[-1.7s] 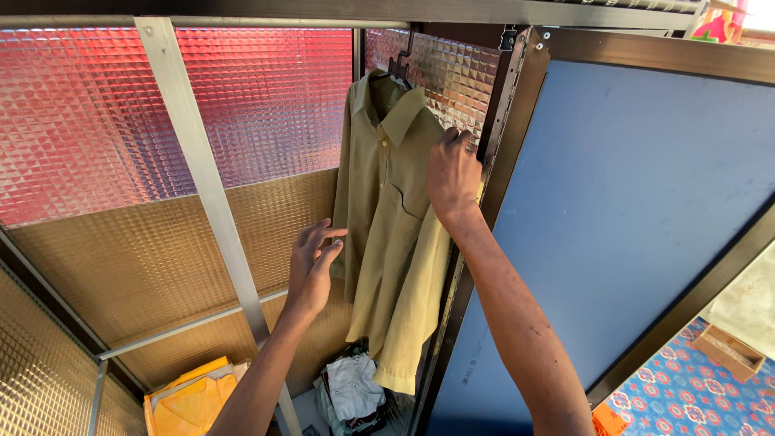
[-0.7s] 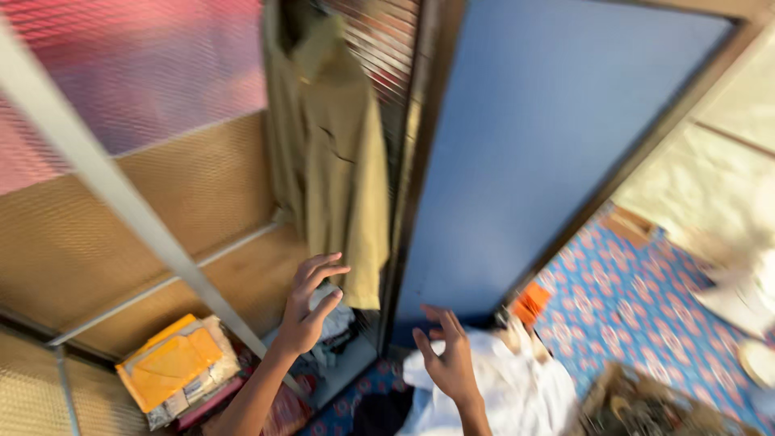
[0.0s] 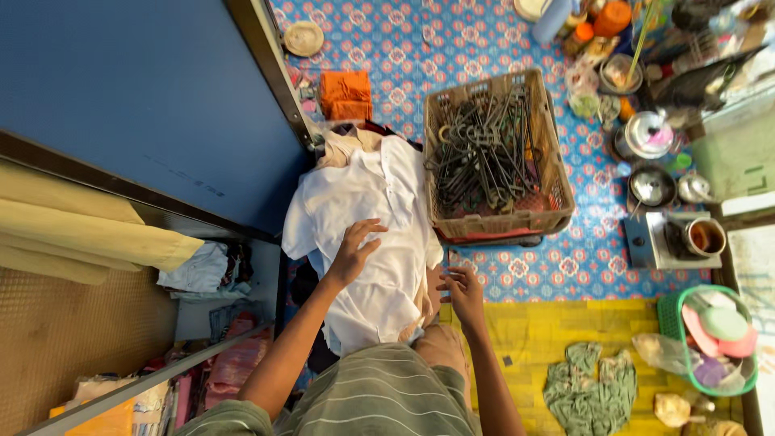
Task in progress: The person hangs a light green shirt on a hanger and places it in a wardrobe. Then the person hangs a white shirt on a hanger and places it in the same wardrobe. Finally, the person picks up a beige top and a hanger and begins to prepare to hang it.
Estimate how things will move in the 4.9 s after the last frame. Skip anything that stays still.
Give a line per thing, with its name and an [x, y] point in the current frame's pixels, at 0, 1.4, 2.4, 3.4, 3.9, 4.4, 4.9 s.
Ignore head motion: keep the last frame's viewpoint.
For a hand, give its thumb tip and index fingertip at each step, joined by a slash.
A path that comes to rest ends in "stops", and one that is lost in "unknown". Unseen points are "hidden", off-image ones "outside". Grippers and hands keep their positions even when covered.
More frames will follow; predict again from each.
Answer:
white shirt: [366, 242] [414, 229] [399, 242] [402, 270] [427, 266] [467, 253] [478, 240]
left hand: [377, 244]/[385, 231] [393, 183]/[377, 164] [346, 208]/[346, 198] [353, 218]/[336, 189] [371, 221]/[364, 221] [436, 222]/[398, 238] [398, 204]/[392, 219]
right hand: [448, 279]/[448, 270] [442, 149]/[443, 153] [435, 185]/[442, 177] [541, 185]/[545, 175] [505, 253]/[527, 235] [527, 179]/[527, 184] [573, 143]/[566, 137]

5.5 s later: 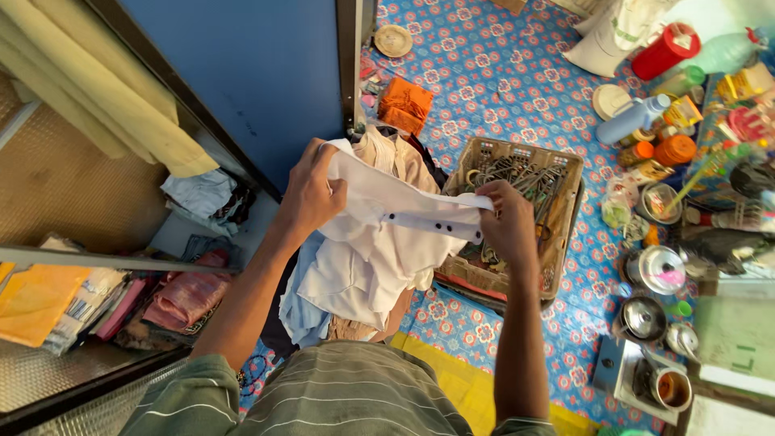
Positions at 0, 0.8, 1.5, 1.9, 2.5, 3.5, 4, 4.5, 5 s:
white shirt: [378, 236] [386, 233] [451, 212] [450, 208] [407, 211] [295, 252] [289, 258] [285, 246] [293, 234]
black plastic hanger: hidden hidden hidden [528, 195] [558, 157] [350, 209] [331, 203] [325, 203] [344, 208]
left hand: [334, 176]/[337, 152] [364, 184]/[374, 159] [440, 166]/[447, 145] [442, 165]/[452, 140] [371, 158]/[380, 124] [268, 204]/[284, 168] [268, 220]/[283, 179] [266, 241]/[281, 202] [282, 206]/[275, 162]
right hand: [487, 206]/[482, 192] [459, 234]/[459, 216] [519, 202]/[530, 204] [533, 197]/[533, 202] [566, 187]/[561, 199] [367, 236]/[367, 242] [340, 225]/[344, 224] [327, 223]/[330, 223] [345, 223]/[348, 227]

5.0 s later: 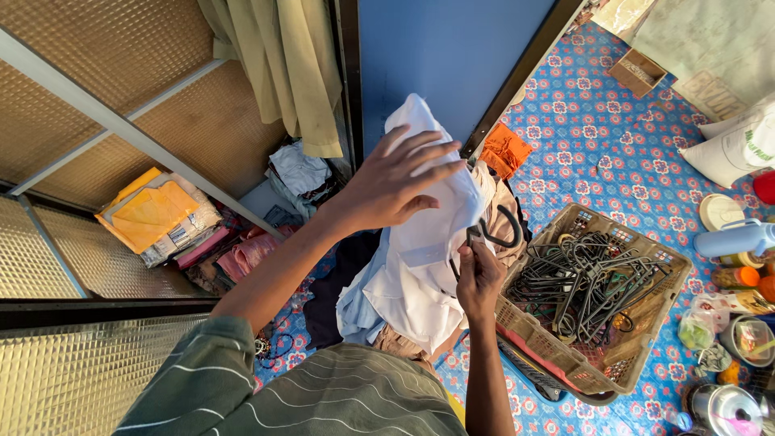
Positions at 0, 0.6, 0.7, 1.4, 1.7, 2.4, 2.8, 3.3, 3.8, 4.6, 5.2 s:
white shirt: [421, 236] [401, 226] [395, 227] [407, 227] [419, 234] [423, 233] [424, 233] [444, 172] [447, 171] [475, 216] [469, 232]
black plastic hanger: [467, 230] [446, 181] [426, 175] [464, 171] [463, 167] [488, 180] [468, 174] [573, 95] [558, 109] [552, 143] [520, 179]
left hand: [437, 207]/[454, 167] [407, 154]/[407, 152] [396, 143]/[399, 139] [410, 155]/[408, 148] [415, 158]/[414, 147] [404, 147]/[395, 134] [402, 142]/[395, 137] [436, 140]/[398, 110] [477, 198]/[447, 155] [478, 93]/[461, 98] [458, 126]/[462, 133]
right hand: [464, 244]/[462, 249] [451, 244]/[468, 228] [457, 235]/[467, 231] [510, 190]/[506, 186] [489, 213]/[481, 179] [517, 198]/[522, 199] [507, 206]/[507, 195] [595, 142]/[592, 155] [582, 152]/[579, 156] [584, 188]/[589, 183] [562, 212]/[567, 202]

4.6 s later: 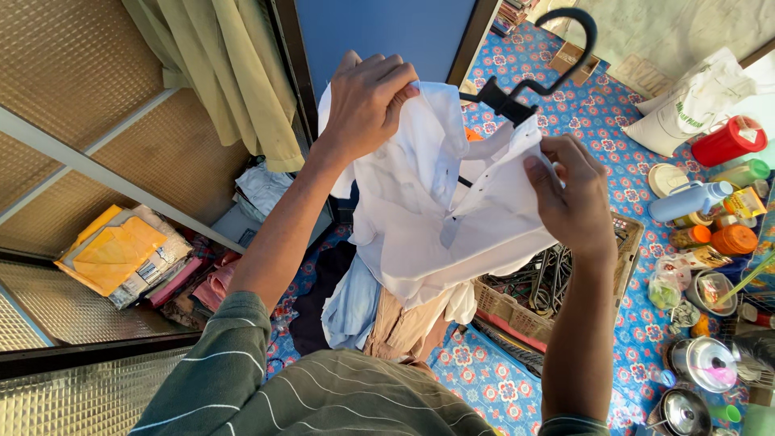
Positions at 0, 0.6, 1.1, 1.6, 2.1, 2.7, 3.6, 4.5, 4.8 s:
white shirt: [436, 200] [434, 216] [437, 212] [434, 212] [435, 207] [433, 211] [429, 218] [433, 204] [431, 163]
black plastic hanger: [494, 119] [473, 158] [489, 145] [474, 142] [471, 132] [481, 141] [469, 154] [488, 114] [528, 23]
left hand: [418, 82]/[403, 89] [408, 117]/[413, 123] [420, 131]/[419, 115] [402, 123]/[424, 116] [397, 113]/[416, 102] [409, 121]/[432, 116] [412, 141]/[418, 141] [413, 90]/[411, 84] [400, 18]/outside
right hand: [531, 156]/[534, 151] [516, 182]/[518, 172] [525, 171]/[533, 163] [521, 178]/[528, 172] [554, 170]/[570, 154] [509, 151]/[520, 156] [499, 164]/[509, 164] [524, 123]/[535, 132] [572, 66]/[579, 87]

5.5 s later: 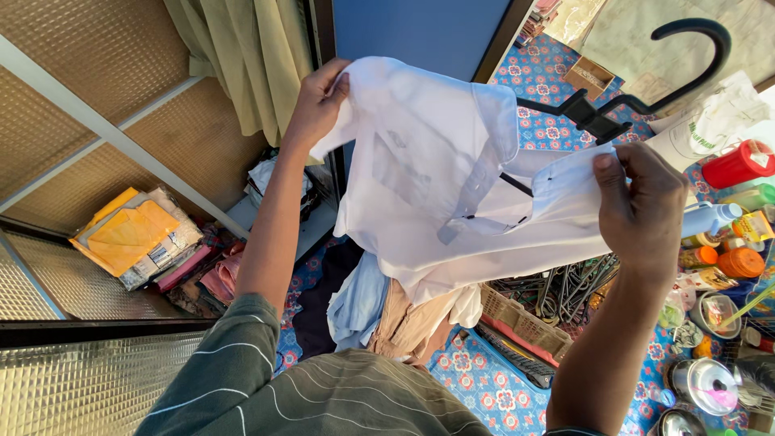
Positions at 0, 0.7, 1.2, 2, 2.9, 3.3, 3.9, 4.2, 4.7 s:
white shirt: [454, 194] [457, 198] [455, 209] [457, 209] [449, 213] [447, 205] [456, 174] [454, 163] [461, 164]
black plastic hanger: [575, 131] [559, 138] [537, 154] [518, 144] [504, 146] [499, 127] [540, 72] [556, 68] [572, 78]
left hand: [354, 80]/[359, 72] [405, 62]/[417, 65] [434, 97]/[437, 100] [455, 113]/[452, 110] [441, 122]/[435, 120] [436, 95]/[433, 92] [451, 165]/[445, 148] [434, 144]/[439, 129] [413, 196]/[405, 185]
right hand: [600, 151]/[603, 170] [587, 158]/[595, 171] [565, 169]/[575, 170] [551, 170]/[554, 158] [539, 166]/[546, 164] [541, 151]/[549, 149] [582, 117]/[589, 135] [591, 124]/[599, 145] [604, 129]/[604, 153]

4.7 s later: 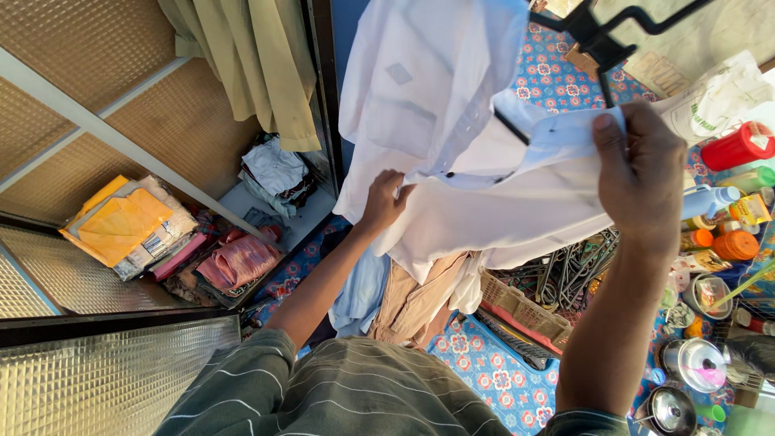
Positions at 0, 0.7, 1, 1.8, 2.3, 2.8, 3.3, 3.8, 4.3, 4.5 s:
white shirt: [460, 151] [466, 163] [467, 165] [464, 191] [453, 202] [442, 195] [442, 206] [450, 201] [417, 200] [378, 178]
black plastic hanger: [575, 58] [569, 85] [566, 93] [545, 116] [524, 113] [508, 97] [497, 133] [482, 121] [424, 119] [411, 76]
left hand: [411, 185]/[403, 174] [395, 193]/[396, 181] [394, 158]/[365, 136] [381, 95]/[386, 64] [423, 84]/[414, 81] [400, 80]/[391, 79] [398, 105]/[410, 112] [401, 103]/[402, 94] [343, 105]/[344, 93] [279, 85]/[255, 50]
right hand: [609, 112]/[609, 138] [595, 140]/[598, 159] [593, 143]/[596, 159] [580, 161]/[586, 177] [572, 162]/[582, 144] [590, 152]/[593, 158] [584, 180]/[588, 180] [566, 167]/[567, 162] [494, 163]/[497, 162] [478, 135]/[485, 140]

